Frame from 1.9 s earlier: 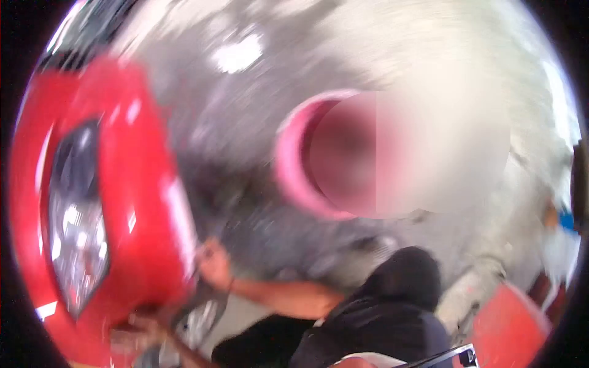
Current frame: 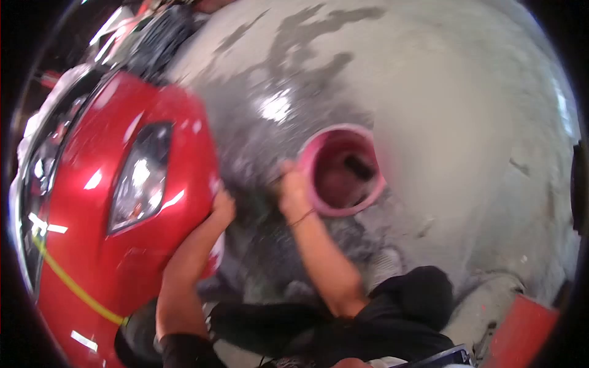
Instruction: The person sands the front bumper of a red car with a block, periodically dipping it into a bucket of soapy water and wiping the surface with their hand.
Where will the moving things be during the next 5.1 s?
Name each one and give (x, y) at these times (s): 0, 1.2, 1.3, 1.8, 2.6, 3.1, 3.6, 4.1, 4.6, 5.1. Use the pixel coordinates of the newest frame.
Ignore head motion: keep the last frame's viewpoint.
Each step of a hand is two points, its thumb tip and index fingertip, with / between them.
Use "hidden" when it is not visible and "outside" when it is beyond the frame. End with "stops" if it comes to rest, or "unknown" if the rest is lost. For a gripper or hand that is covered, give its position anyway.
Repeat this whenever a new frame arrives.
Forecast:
black and yellow sandpaper pad: (279, 175) (303, 147) (301, 147) (297, 153) (297, 157) (293, 161) (297, 159) (282, 170) (249, 219) (226, 208)
left hand: (230, 211)/(226, 209) (230, 210)/(226, 209) (232, 215)/(228, 215) (226, 209)/(222, 208) (228, 224)/(223, 224) (227, 226)/(221, 225) (223, 218)/(218, 218) (222, 260)/(215, 259) (231, 276)/(229, 261) (189, 259)/(167, 249)
right hand: (280, 166)/(278, 165) (310, 140)/(305, 142) (310, 139)/(305, 142) (305, 147)/(301, 150) (304, 149)/(299, 152) (299, 153)/(293, 158) (303, 151)/(298, 155) (288, 162)/(285, 165) (250, 213)/(251, 213) (225, 209)/(225, 213)

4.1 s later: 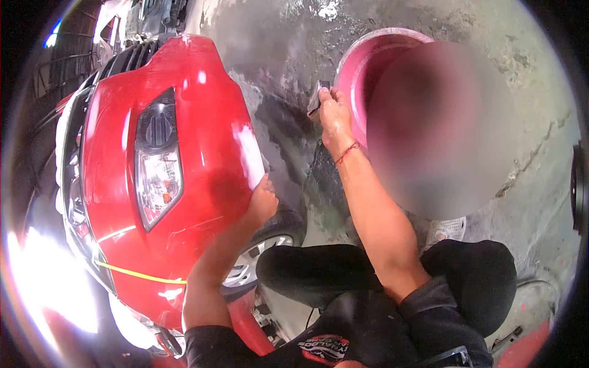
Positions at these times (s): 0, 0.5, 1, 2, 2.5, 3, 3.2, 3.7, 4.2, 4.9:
black and yellow sandpaper pad: (318, 98) (293, 158) (266, 151) (270, 165) (274, 195) (274, 186) (273, 181) (272, 158) (269, 164) (270, 168)
left hand: (271, 205)/(265, 204) (278, 227)/(276, 210) (233, 217)/(208, 216) stops
right hand: (323, 89)/(323, 90) (292, 153)/(296, 150) (264, 152)/(266, 155) (271, 170)/(271, 173) (270, 192)/(275, 196) (268, 185)/(271, 193) (271, 181)/(272, 187) (268, 161)/(271, 153) (267, 165)/(272, 157) (266, 173)/(269, 161)

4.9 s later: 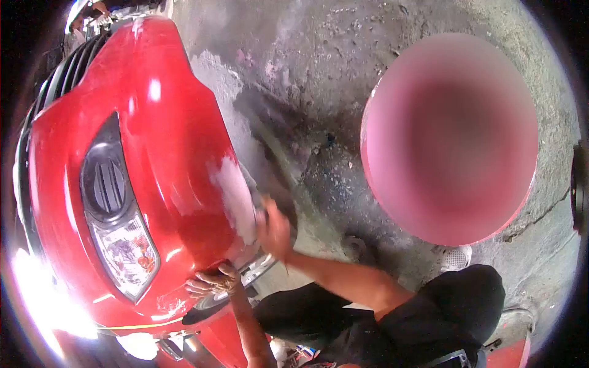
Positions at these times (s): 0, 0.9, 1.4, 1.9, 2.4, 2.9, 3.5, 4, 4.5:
black and yellow sandpaper pad: (261, 206) (252, 190) (232, 150) (238, 183) (230, 153) (229, 152) (228, 165) (224, 184) (203, 157)
right hand: (257, 214)/(259, 195) (251, 201)/(251, 184) (233, 158)/(231, 145) (241, 193)/(238, 179) (226, 169)/(222, 153) (229, 164)/(228, 149) (227, 179)/(225, 164) (230, 193)/(224, 182) (213, 176)/(205, 160)

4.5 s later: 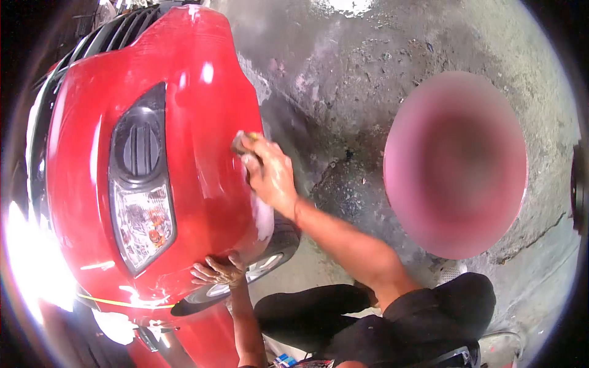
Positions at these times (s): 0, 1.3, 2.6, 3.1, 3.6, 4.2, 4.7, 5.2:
black and yellow sandpaper pad: (245, 144) (270, 142) (264, 143) (253, 188) (267, 148) (260, 142) (240, 196) (276, 156)
right hand: (250, 163)/(246, 146) (270, 152)/(268, 140) (265, 152)/(266, 138) (257, 200)/(255, 184) (267, 159)/(265, 145) (262, 162)/(258, 149) (251, 201)/(245, 189) (271, 159)/(273, 152)

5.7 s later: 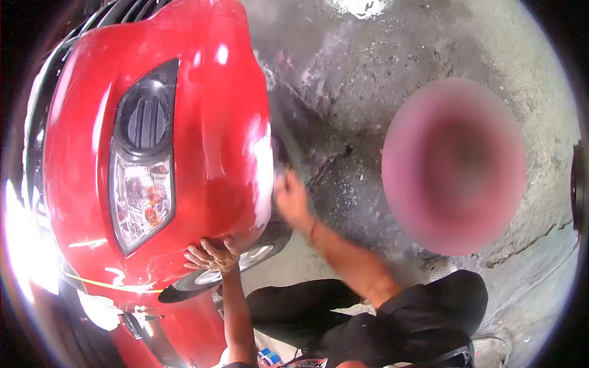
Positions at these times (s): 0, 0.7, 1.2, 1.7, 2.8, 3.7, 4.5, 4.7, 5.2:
black and yellow sandpaper pad: (283, 178) (299, 195) (466, 189) (449, 224) (476, 244) (420, 240) (389, 208) (388, 201) (376, 206)
small wooden sanding block: hidden (453, 206) (453, 206) hidden hidden hidden hidden hidden (462, 244)
right hand: (279, 180)/(280, 176) (298, 190)/(301, 190) (451, 177)/(462, 185) (444, 232)/(443, 218) (465, 241)/(470, 223) (420, 245)/(421, 217) (453, 244)/(454, 233) (450, 246)/(457, 237) (447, 243)/(462, 239)

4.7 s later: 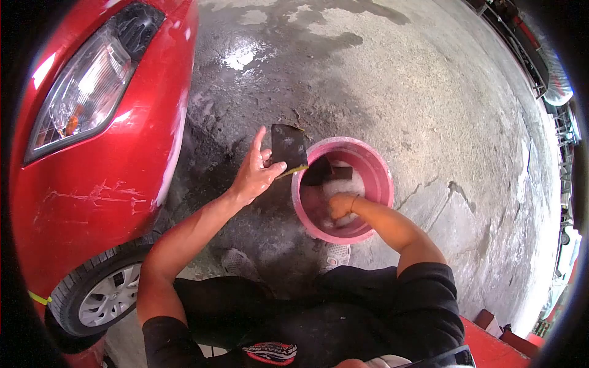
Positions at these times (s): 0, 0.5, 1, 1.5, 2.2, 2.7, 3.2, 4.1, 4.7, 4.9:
black and yellow sandpaper pad: (289, 150) (283, 149) (283, 136) (267, 131) (263, 129) (279, 126) (273, 136) (285, 134) (279, 133) (285, 128)
small wooden sanding block: hidden (348, 186) (297, 138) (266, 132) (288, 122) (274, 127) (269, 129) (282, 130) (277, 131) (279, 121)
left hand: (281, 162)/(272, 137) (284, 164)/(283, 149) (280, 146)/(285, 138) (263, 142)/(276, 132) (253, 129)/(264, 122) (262, 136)/(275, 123) (249, 133)/(283, 125) (281, 140)/(271, 113) (268, 126)/(261, 111) (280, 132)/(271, 111)
right hand: (333, 219)/(336, 212) (335, 196)/(345, 193) (295, 146)/(291, 121) (280, 151)/(274, 122) (286, 139)/(298, 121) (276, 157)/(281, 129) (273, 165)/(278, 128) (296, 132)/(282, 125) (292, 133)/(284, 121) (294, 134)/(290, 117)

